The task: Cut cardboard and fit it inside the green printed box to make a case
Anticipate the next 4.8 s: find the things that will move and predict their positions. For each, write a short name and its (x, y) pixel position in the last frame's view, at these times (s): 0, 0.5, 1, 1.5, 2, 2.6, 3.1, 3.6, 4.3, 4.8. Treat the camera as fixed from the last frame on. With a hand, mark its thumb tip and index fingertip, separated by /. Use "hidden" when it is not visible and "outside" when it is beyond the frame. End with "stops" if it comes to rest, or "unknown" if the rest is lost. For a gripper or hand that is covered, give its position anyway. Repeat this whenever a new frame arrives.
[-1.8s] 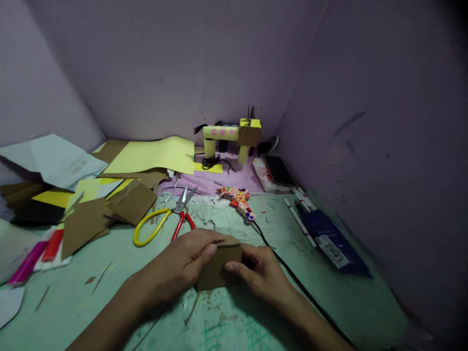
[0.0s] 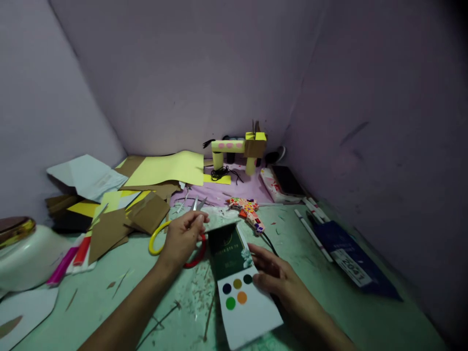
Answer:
folded cardboard case with green lining and colour-dot flap: (238, 278) (227, 284) (207, 295) (207, 295) (207, 295) (223, 264) (211, 271) (216, 268) (240, 226) hidden
taped folded cardboard piece with green inside: (148, 213) (148, 213) (147, 202) (204, 244) (175, 214) (197, 246) (202, 245) (197, 236) (220, 258) (222, 256)
left hand: (207, 217)/(209, 218) (122, 211)/(126, 202) (133, 204)/(135, 202) (182, 240)/(178, 237) (161, 213)/(161, 209) (195, 233)/(207, 231) (197, 232)/(208, 231) (186, 224)/(191, 220) (214, 239)/(209, 237) (218, 238)/(199, 224)

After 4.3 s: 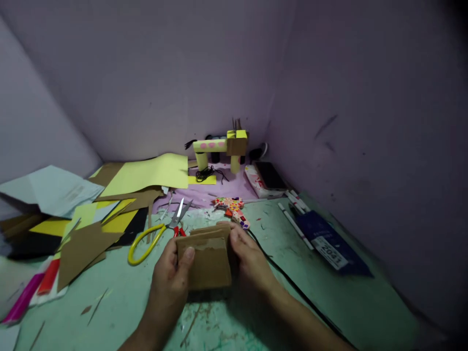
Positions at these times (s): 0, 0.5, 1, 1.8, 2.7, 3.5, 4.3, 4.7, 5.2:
folded cardboard case with green lining and colour-dot flap: (219, 229) hidden hidden hidden hidden hidden (215, 252) stops
taped folded cardboard piece with green inside: (205, 262) (211, 260) (207, 258) (213, 260) (207, 256) (218, 273) (224, 281) outside outside
left hand: (197, 244)/(194, 242) (201, 242)/(182, 231) (198, 245)/(177, 234) (206, 243)/(191, 237) (205, 241)/(192, 234) (208, 260)/(220, 243) (214, 311)/(224, 319) (194, 329)/(224, 319) (181, 335)/(224, 308)
right hand: (229, 226)/(220, 226) (250, 222)/(206, 232) (203, 295)/(205, 234) (233, 226)/(209, 238) (227, 237)/(211, 230) (224, 241)/(211, 250) (247, 256)/(235, 244) (266, 341)/(247, 337) (259, 322)/(244, 332)

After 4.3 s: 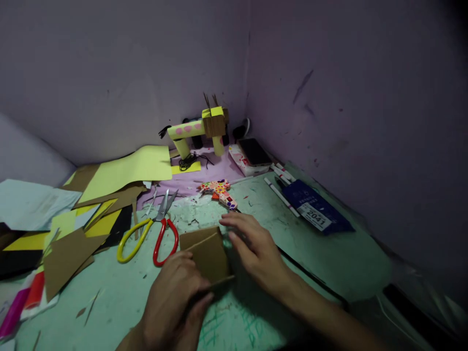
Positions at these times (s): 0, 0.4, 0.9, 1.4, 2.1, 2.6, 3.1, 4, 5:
taped folded cardboard piece with green inside: (209, 263) (223, 325) (220, 325) (220, 321) (209, 268) (209, 261) (208, 269) (217, 285) (207, 267)
left hand: (202, 292)/(211, 297) (188, 310)/(215, 296) (177, 318)/(215, 286) (201, 306)/(215, 292) (197, 272)/(195, 266) (197, 255)/(198, 233) (198, 257)/(192, 262) (207, 286)/(211, 293) (211, 272)/(209, 264)
right hand: (231, 235)/(219, 226) (255, 307)/(236, 308) (247, 293)/(235, 304) (236, 292)/(228, 305) (229, 265)/(229, 261) (228, 261)/(228, 260) (226, 260)/(228, 269) (234, 257)/(238, 258) (209, 235)/(209, 253)

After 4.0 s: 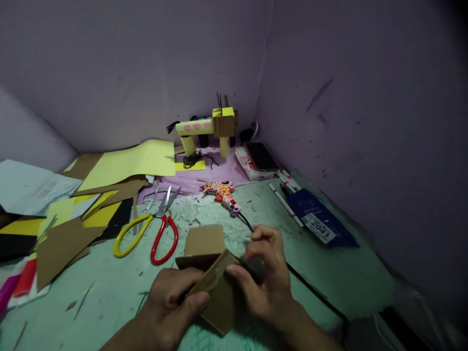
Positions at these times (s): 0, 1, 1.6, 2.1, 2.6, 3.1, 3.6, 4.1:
taped folded cardboard piece with green inside: (219, 291) (209, 271) (208, 283) (218, 277) (218, 289) (210, 283) (212, 282) (208, 284)
left hand: (207, 291)/(211, 298) (211, 276)/(210, 267) (210, 287)/(203, 287) (215, 283)/(213, 286) (210, 278)/(210, 258) (198, 264)/(198, 253) (201, 260)/(198, 252) (202, 258)/(195, 253)
right hand: (238, 263)/(242, 265) (217, 239)/(213, 257) (193, 299)/(212, 282) (207, 272)/(223, 282) (206, 265)/(221, 276) (211, 259)/(215, 268) (231, 236)/(217, 264) (211, 260)/(210, 268)

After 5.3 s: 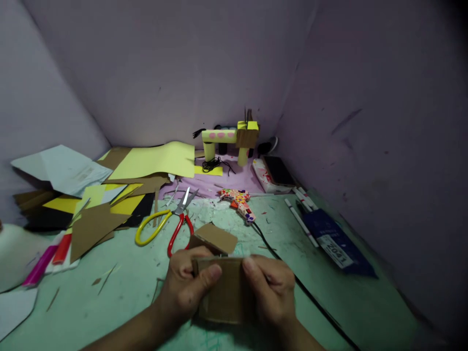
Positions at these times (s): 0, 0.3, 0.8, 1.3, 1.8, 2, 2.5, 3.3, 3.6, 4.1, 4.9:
folded cardboard case with green lining and colour-dot flap: (214, 240) (214, 240) (208, 253) (212, 225) (182, 200) stops
taped folded cardboard piece with green inside: (224, 290) (203, 247) (177, 220) (173, 222) (169, 224) (192, 243) (209, 261) (203, 260) (204, 244) (204, 248) (214, 240)
left hand: (221, 262)/(212, 278) (206, 227)/(206, 232) (174, 206)/(175, 204) unknown
right hand: (241, 256)/(251, 290) (242, 236)/(221, 282) (224, 253)/(232, 232) (216, 198)/(216, 203) (204, 194)/(204, 184) (209, 214)/(206, 223) (215, 230)/(217, 244) (206, 245)/(215, 243) (211, 238)/(222, 239) (209, 241)/(210, 236) (212, 236)/(215, 229)

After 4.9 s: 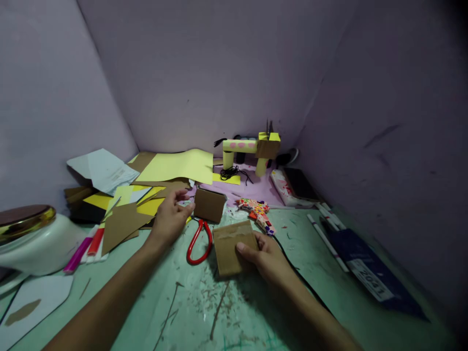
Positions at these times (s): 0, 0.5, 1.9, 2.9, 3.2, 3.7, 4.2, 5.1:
folded cardboard case with green lining and colour-dot flap: (209, 205) (217, 221) (238, 281) (237, 282) (237, 282) (237, 282) (236, 283) (240, 281)
taped folded cardboard piece with green inside: (235, 249) (241, 299) outside outside outside (270, 350) (269, 345) outside
left hand: (197, 203)/(188, 193) (214, 217)/(206, 224) (201, 322)/(235, 280) (203, 320)/(237, 281) (201, 318)/(237, 279) (201, 320)/(237, 280) (202, 297)/(234, 288) (229, 292)/(231, 298)
right hand: (234, 245)/(235, 237) (246, 291)/(243, 289) outside outside/(259, 332) (273, 348)/(258, 328) (269, 330)/(259, 322) (263, 321)/(258, 318) (309, 349)/outside

